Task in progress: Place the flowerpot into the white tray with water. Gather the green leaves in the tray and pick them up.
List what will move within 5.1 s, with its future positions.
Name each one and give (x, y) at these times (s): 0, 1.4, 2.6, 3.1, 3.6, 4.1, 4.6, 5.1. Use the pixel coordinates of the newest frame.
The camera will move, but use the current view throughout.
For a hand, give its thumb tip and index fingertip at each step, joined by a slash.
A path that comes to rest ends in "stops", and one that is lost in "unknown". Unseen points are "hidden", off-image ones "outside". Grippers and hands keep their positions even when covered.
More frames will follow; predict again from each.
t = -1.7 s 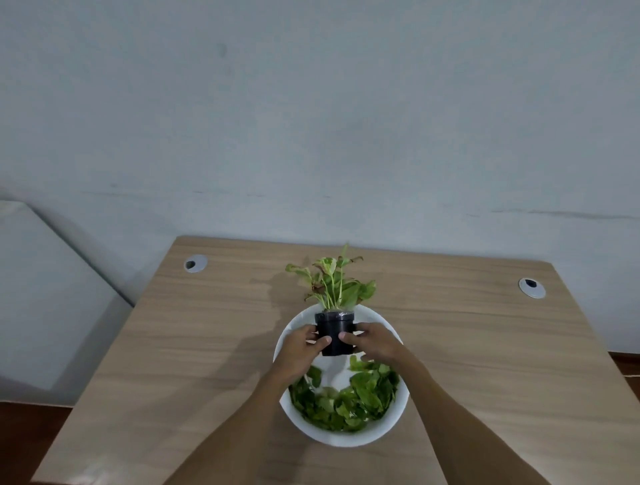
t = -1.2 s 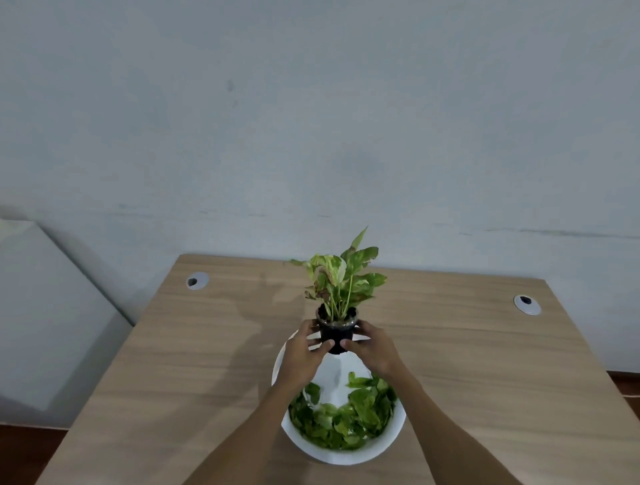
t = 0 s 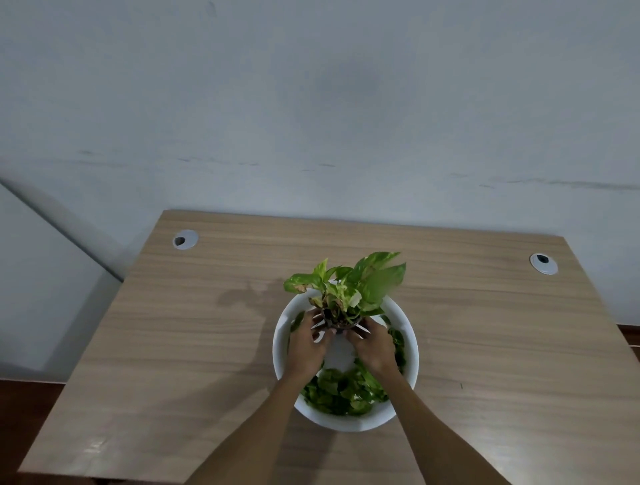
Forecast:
leafy plant in small black pot: (341, 302) (344, 323) stops
large bunch of green leaves: (345, 390) (346, 392) (331, 398) (337, 412) (344, 404) (343, 408) (342, 408) (341, 403)
left hand: (331, 329)/(327, 312) (311, 361)/(309, 325) (306, 363)/(306, 329) (311, 392)/(317, 377) (324, 393)/(314, 379) (317, 381)/(313, 353) (322, 381)/(315, 362) (341, 429)/(329, 393)
right hand: (347, 331)/(345, 320) (375, 357)/(374, 332) (350, 384)/(355, 354) (353, 396)/(347, 371) (363, 392)/(364, 385) (367, 388)/(365, 358) (368, 392)/(369, 360) (337, 428)/(345, 392)

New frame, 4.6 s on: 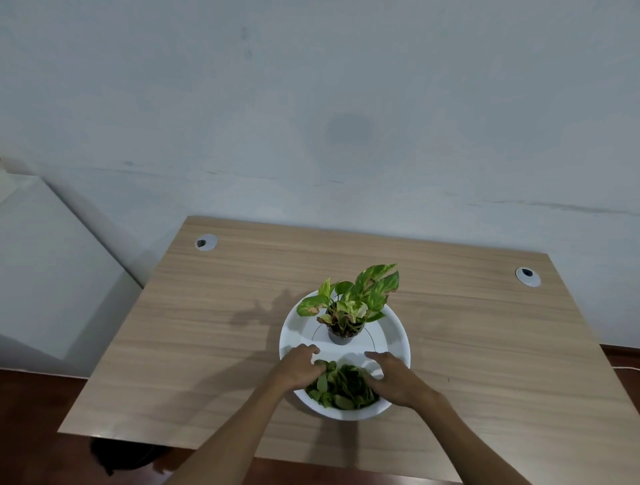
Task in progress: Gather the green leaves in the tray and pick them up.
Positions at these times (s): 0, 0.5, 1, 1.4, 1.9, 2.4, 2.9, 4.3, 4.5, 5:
large bunch of green leaves: (341, 386) (340, 384) (338, 387) (337, 386) (335, 388) (337, 393) (337, 395) (341, 367) (341, 366) (346, 370)
left hand: (324, 364)/(318, 350) (339, 407)/(330, 379) (316, 401)/(325, 351) (327, 397)/(330, 365) (325, 402)/(335, 365) (328, 394)/(329, 375) (329, 390)/(328, 377) (330, 361)/(335, 357) (330, 360)/(336, 356) (335, 364)/(339, 358)
right hand: (364, 376)/(366, 350) (336, 407)/(344, 378) (348, 409)/(356, 354) (337, 404)/(340, 367) (333, 408)/(334, 368) (342, 394)/(339, 382) (345, 404)/(344, 395) (348, 365)/(346, 367) stops

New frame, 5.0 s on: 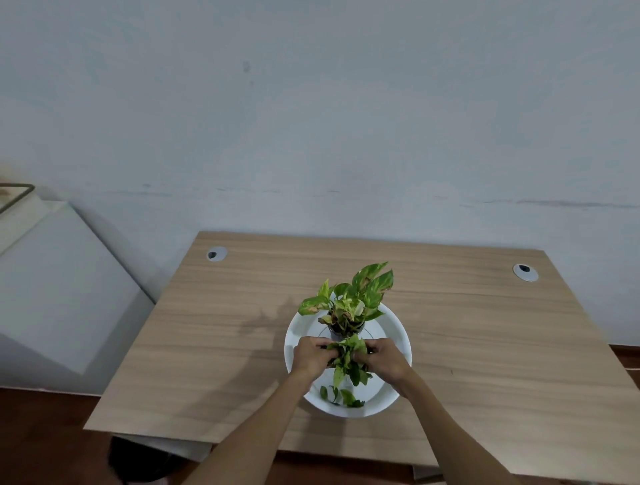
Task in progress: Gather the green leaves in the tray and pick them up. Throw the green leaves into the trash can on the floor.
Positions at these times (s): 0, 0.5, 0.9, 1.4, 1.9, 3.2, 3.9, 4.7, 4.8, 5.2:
large bunch of green leaves: (349, 360) (343, 361) (329, 358) (270, 352) (179, 359) (152, 433) (156, 438) (156, 449) stops
left hand: (338, 355)/(342, 350) (333, 359)/(335, 354) (314, 357)/(318, 352) (237, 350)/(242, 343) (128, 355)/(132, 351) (106, 432)/(106, 425) (109, 428)/(117, 424) (63, 413)/(79, 411) (58, 406)/(75, 403) (76, 357)/(94, 357)
right hand: (354, 358)/(349, 357) (349, 361)/(345, 360) (330, 358)/(326, 358) (254, 350)/(251, 350) (138, 359)/(127, 357) (109, 418)/(115, 419) (116, 416)/(127, 410) (65, 390)/(73, 385) (55, 382)/(65, 376) (75, 352)/(99, 342)

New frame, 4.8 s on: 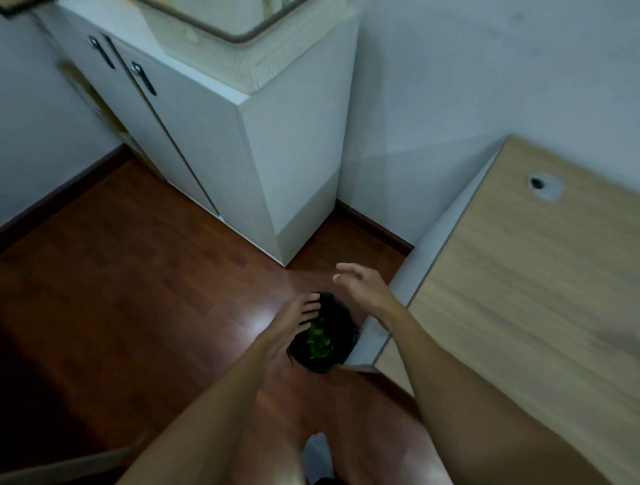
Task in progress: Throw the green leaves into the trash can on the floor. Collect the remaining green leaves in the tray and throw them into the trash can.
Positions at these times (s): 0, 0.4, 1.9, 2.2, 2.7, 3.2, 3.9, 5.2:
left hand: (314, 296)/(322, 298) (407, 280)/(403, 280) outside outside outside outside outside outside
right hand: (334, 277)/(333, 268) (455, 293)/(453, 279) outside outside outside outside outside outside

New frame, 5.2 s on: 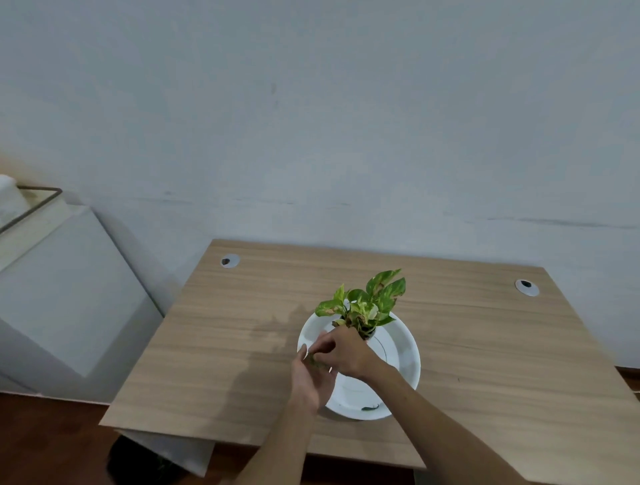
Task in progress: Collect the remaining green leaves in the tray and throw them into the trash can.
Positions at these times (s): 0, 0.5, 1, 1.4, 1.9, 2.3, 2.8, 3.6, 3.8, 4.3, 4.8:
small handful of green leaves: (314, 359) (317, 366) (294, 381) (288, 381) (290, 379) (301, 381) (305, 387) (305, 386) (305, 385) (303, 378) (221, 389)
left hand: (311, 347)/(331, 337) (317, 350)/(331, 343) (291, 367)/(306, 354) (288, 367)/(303, 355) (287, 363)/(303, 352) (298, 367)/(312, 354) (304, 373)/(319, 362) (303, 374)/(319, 363) (304, 373)/(319, 360) (301, 365)/(316, 355) (220, 378)/(237, 362)
right hand: (320, 357)/(308, 354) (331, 344)/(315, 342) (336, 380)/(332, 372) (320, 374)/(323, 378) (318, 363)/(318, 365) (303, 372)/(299, 370) (363, 381)/(362, 383) (360, 397)/(367, 401) (332, 370)/(336, 376) (307, 366)/(302, 366) (264, 351)/(256, 343)

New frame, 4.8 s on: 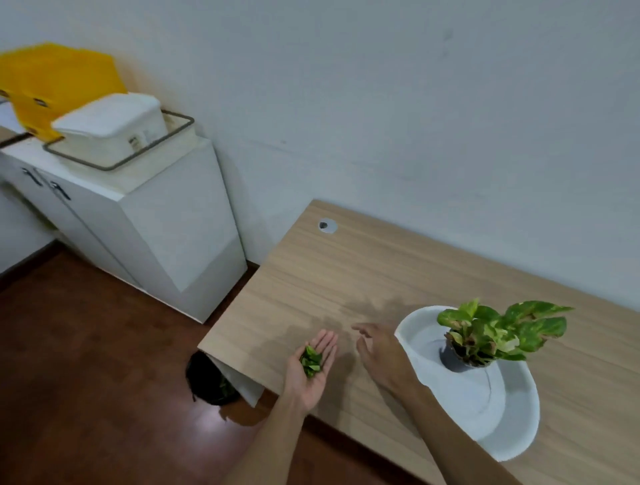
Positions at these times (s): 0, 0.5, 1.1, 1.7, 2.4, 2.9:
small handful of green leaves: (311, 361) (200, 342) (156, 347) (164, 352) (186, 365) (191, 356)
left hand: (308, 347)/(327, 337) (201, 328)/(217, 318) (155, 333)/(170, 322) (162, 339)/(178, 328) (179, 359)/(196, 353) (178, 351)/(191, 355)
right hand: (360, 338)/(352, 326) (247, 344)/(248, 318) (200, 324)/(219, 329) (193, 338)/(218, 326) stops

